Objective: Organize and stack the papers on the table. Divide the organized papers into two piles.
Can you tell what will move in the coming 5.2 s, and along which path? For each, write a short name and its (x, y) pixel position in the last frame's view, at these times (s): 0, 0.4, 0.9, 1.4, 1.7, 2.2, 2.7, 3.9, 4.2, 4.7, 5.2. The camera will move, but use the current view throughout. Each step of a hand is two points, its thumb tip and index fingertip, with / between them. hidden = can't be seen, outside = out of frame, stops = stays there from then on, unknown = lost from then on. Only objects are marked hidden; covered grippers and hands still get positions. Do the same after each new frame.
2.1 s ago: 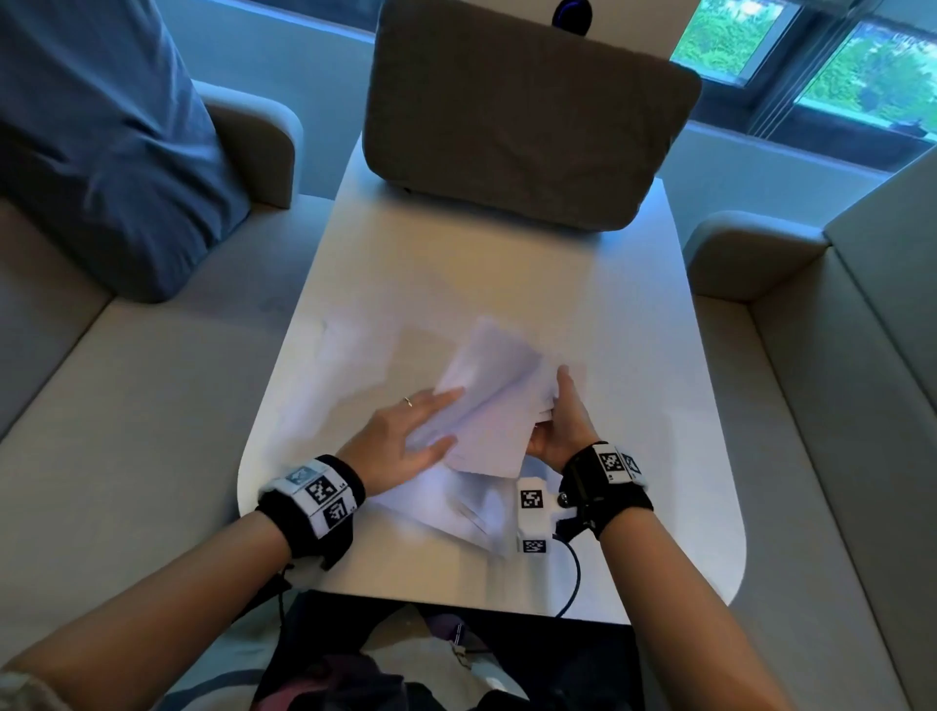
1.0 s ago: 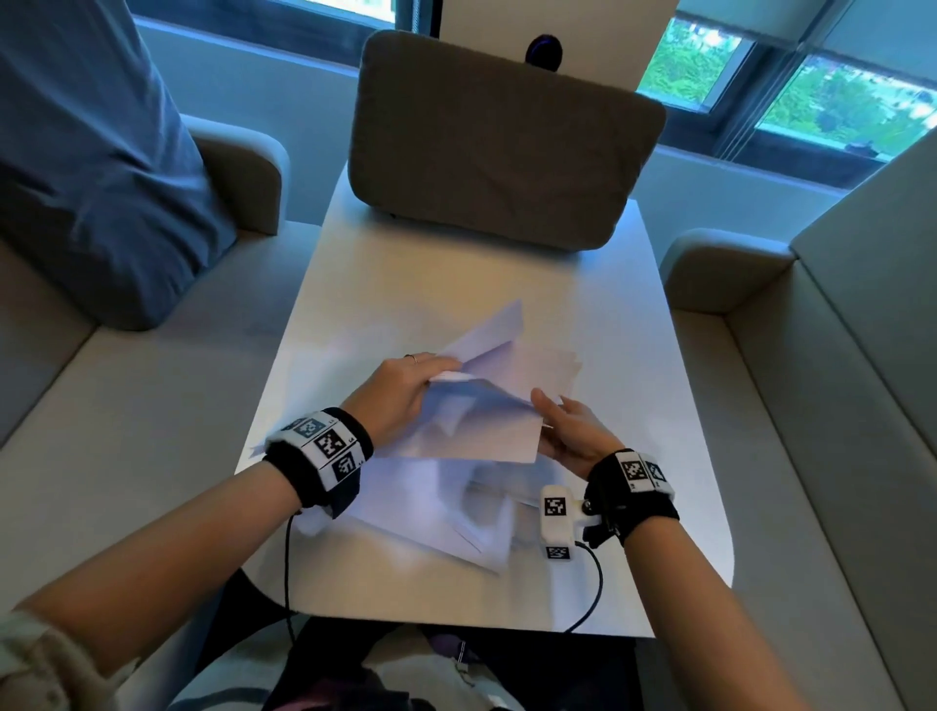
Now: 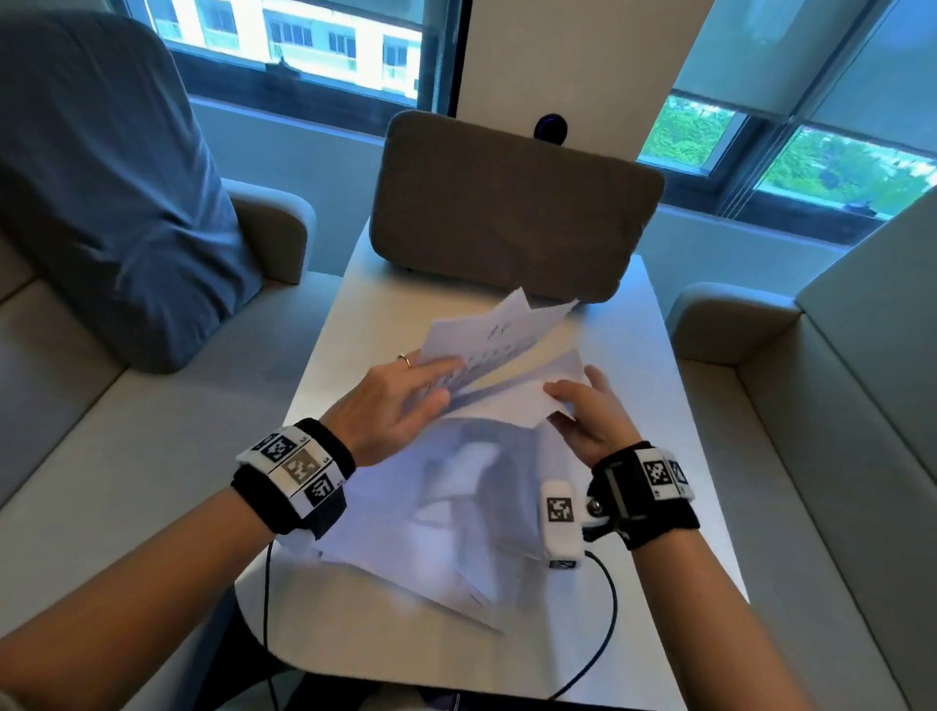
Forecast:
stack of white paper sheets: (490, 374) (464, 350) (454, 349) (493, 383) (502, 353) (570, 265) (602, 177) (511, 290) (508, 290) (517, 259) (523, 251)
left hand: (451, 395)/(460, 356) (436, 363)/(421, 340) (423, 348)/(402, 316) (454, 344)/(381, 260) (451, 304)/(399, 270) (497, 298)/(480, 284) (515, 257)/(501, 234) (454, 285)/(431, 264) (453, 274)/(442, 260) (464, 258)/(460, 240) (498, 242)/(474, 217)
right hand: (546, 392)/(577, 370) (585, 296)/(572, 302) (548, 346)/(557, 335) (551, 327)/(589, 284) (558, 364)/(558, 358) (605, 317)/(608, 311) (622, 232)/(623, 238) (560, 300)/(586, 291) (556, 291)/(598, 266) (550, 265)/(552, 273) (543, 255)/(563, 242)

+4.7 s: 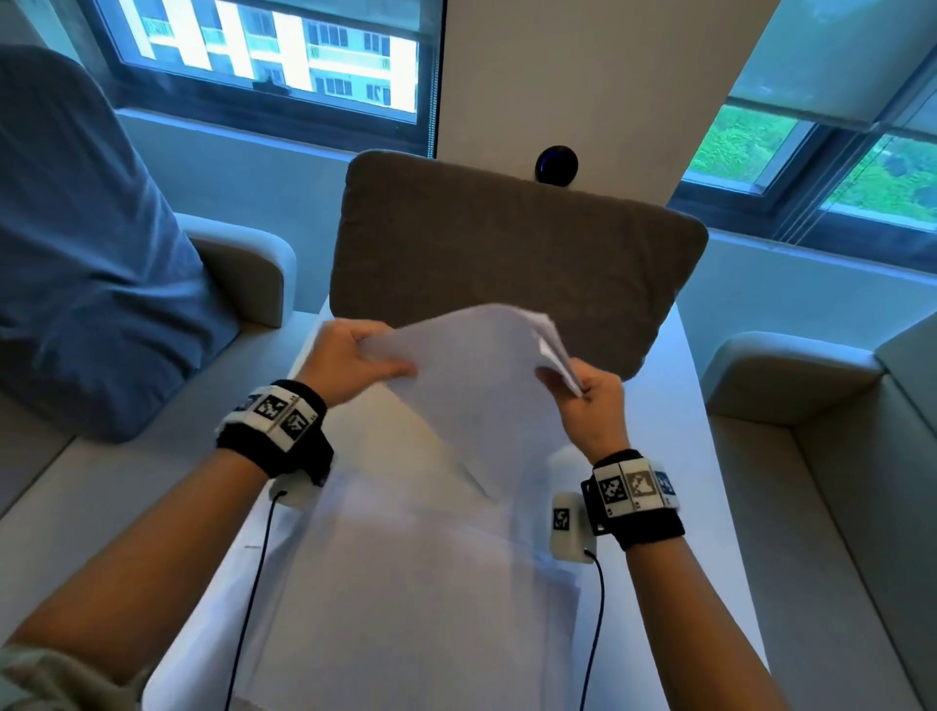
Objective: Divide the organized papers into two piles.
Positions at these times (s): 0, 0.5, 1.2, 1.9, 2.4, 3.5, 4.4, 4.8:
stack of white paper sheets: (480, 388) (483, 382) (460, 370) (483, 389) (514, 401) (650, 526) (697, 623) (697, 623)
left hand: (416, 368)/(406, 349) (461, 349)/(432, 310) (431, 309)/(398, 265) (459, 392)/(436, 363) (445, 365)/(442, 348) (432, 602)/(435, 530) (414, 642)/(432, 556) (409, 638)/(422, 584)
right hand: (539, 373)/(539, 389) (524, 370)/(552, 353) (551, 336)/(586, 290) (519, 399)/(547, 375) (584, 434)/(578, 433) (693, 554)/(721, 558) (509, 656)/(518, 574) (510, 656)/(503, 612)

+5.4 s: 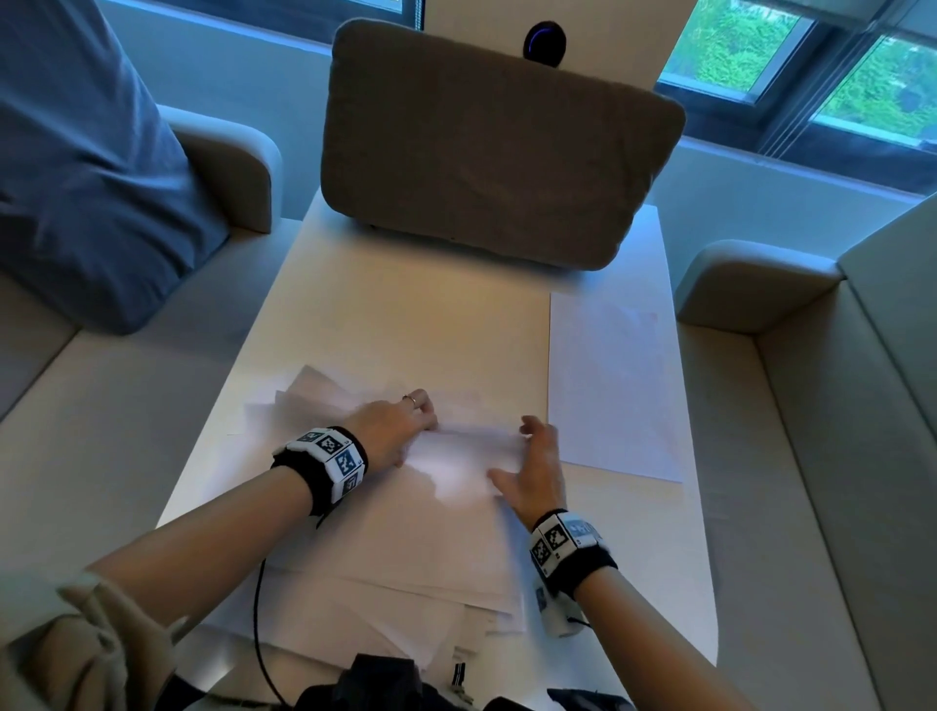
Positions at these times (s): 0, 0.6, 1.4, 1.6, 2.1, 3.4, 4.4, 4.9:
stack of white paper sheets: (417, 498) (450, 394) (440, 363) (436, 384) (463, 399) (446, 415) (510, 339) (496, 303)
left hand: (400, 454)/(430, 425) (392, 363)/(386, 350) (385, 364)/(361, 327) (396, 364)/(369, 332) (457, 366)/(427, 360) (379, 382)/(367, 359) (319, 212)/(316, 226) (288, 245)/(309, 231)
right hand: (491, 472)/(520, 423) (539, 435)/(572, 430) (511, 376)/(532, 345) (490, 384)/(519, 348) (499, 345)/(508, 349) (536, 396)/(589, 343) (621, 359)/(612, 362) (616, 310)/(603, 337)

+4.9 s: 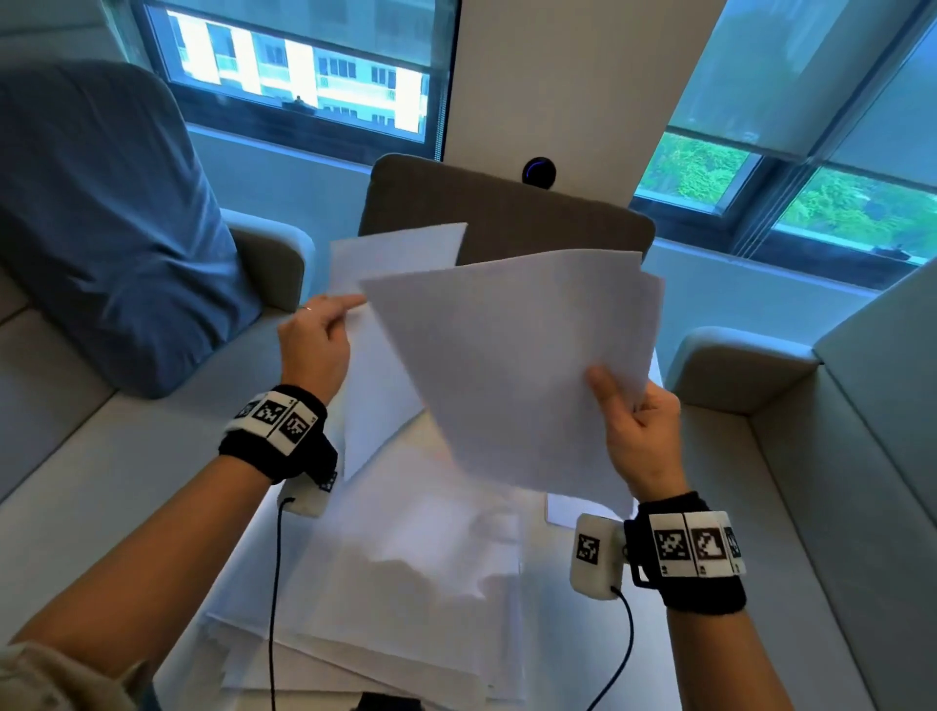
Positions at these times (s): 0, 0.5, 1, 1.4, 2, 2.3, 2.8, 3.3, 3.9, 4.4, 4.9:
stack of white paper sheets: (498, 367) (505, 395) (492, 316) (475, 345) (468, 338) (471, 343) (473, 350) (454, 333) (543, 381) (619, 446) (611, 445)
left hand: (333, 319)/(350, 309) (461, 363)/(442, 327) (459, 280)/(447, 253) (451, 299)/(431, 278) (439, 270)/(430, 260) (456, 286)/(443, 268) (451, 323)/(435, 309) (403, 267)/(399, 267) (495, 414)/(485, 404) (565, 481)/(552, 476) (559, 482)/(552, 477)
right hand: (593, 374)/(585, 396) (571, 383)/(565, 385) (530, 334)/(567, 309) (510, 321)/(533, 306) (537, 294)/(545, 272) (516, 293)/(546, 275) (509, 327)/(524, 320) (526, 370)/(522, 389) (613, 413)/(607, 432) (686, 490)/(681, 503) (677, 485)/(670, 498)

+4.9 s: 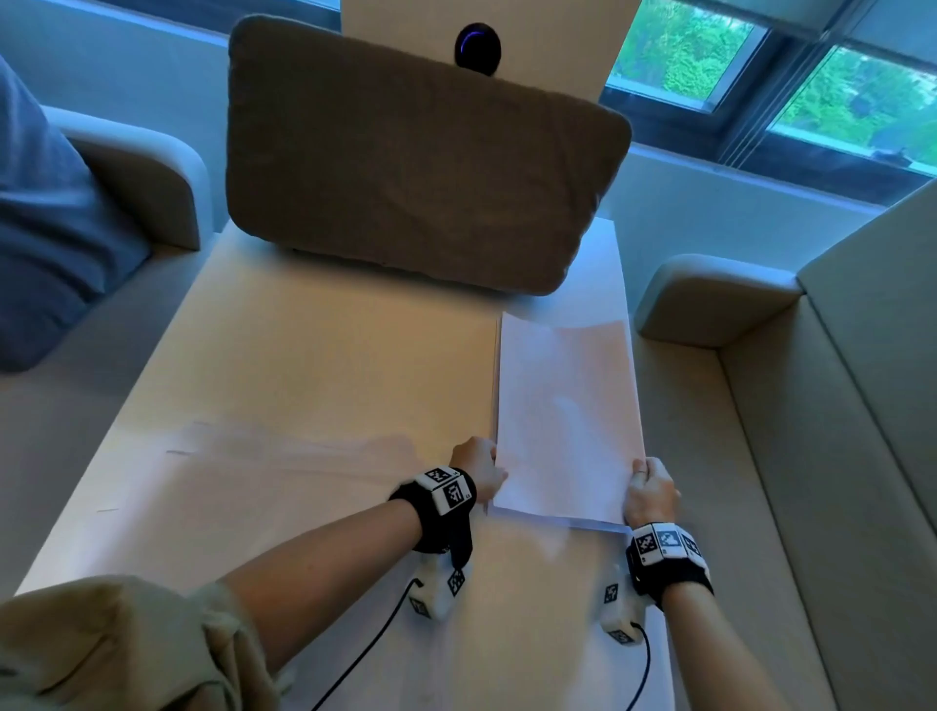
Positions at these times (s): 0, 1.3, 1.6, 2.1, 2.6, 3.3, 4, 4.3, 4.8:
stack of white paper sheets: (567, 418) (559, 422) (548, 434) stops
loose pile of white papers: (271, 528) (271, 528) (271, 528) (280, 607) (260, 531) (219, 535) (172, 699) stops
left hand: (501, 471)/(491, 471) (482, 464)/(480, 436) (406, 489)/(420, 473) (233, 519)/(139, 531) (203, 507)/(159, 489) (205, 516)/(118, 467) (185, 518)/(181, 512) (180, 530)/(174, 493) (198, 524)/(171, 514)
right hand: (640, 461)/(631, 473) (624, 479)/(631, 469) (529, 509)/(522, 503) (373, 609)/(449, 563) (406, 474)/(435, 460) (383, 485)/(441, 449) (385, 487)/(437, 459) (385, 487)/(436, 459) (386, 485)/(447, 460)

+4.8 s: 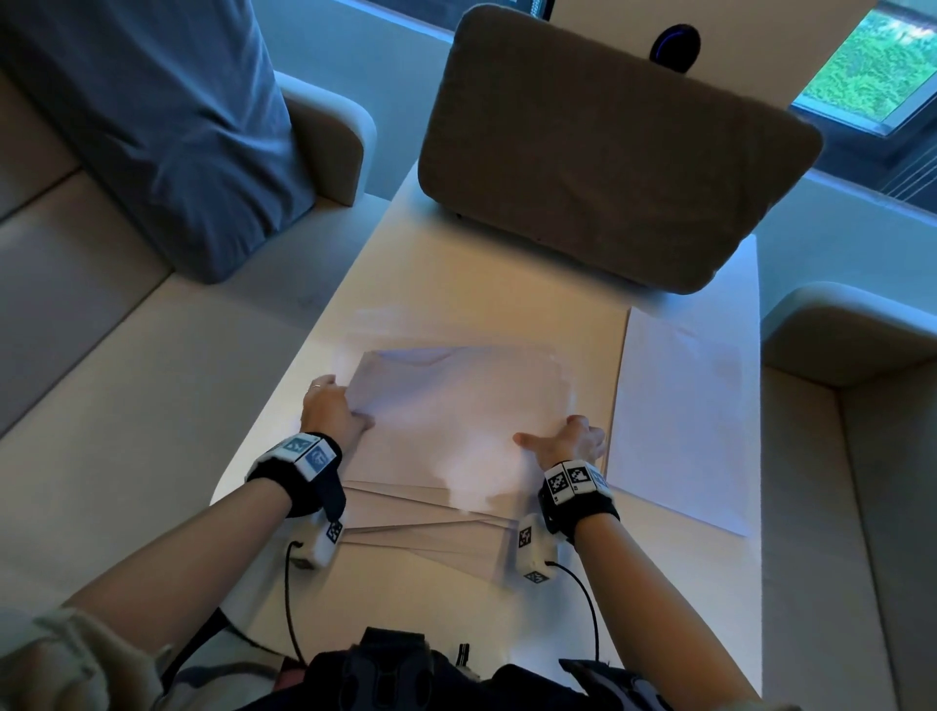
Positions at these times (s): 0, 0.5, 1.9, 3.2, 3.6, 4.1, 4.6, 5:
stack of white paper sheets: (451, 422) (452, 424) (570, 290) (560, 387) (531, 346) (488, 374) (487, 380) (484, 370)
left hand: (371, 425)/(351, 413) (371, 419)/(363, 402) (509, 337)/(475, 278) (403, 343)/(390, 328) (423, 317)/(398, 279) (394, 300)/(397, 275) (429, 341)/(411, 294) (449, 317)/(442, 304)
right hand: (519, 432)/(571, 425) (519, 434)/(571, 423) (616, 355)/(642, 333) (689, 396)/(692, 410) (645, 381)/(658, 374) (639, 352)/(647, 327) (703, 351)/(629, 358) (556, 331)/(581, 314)

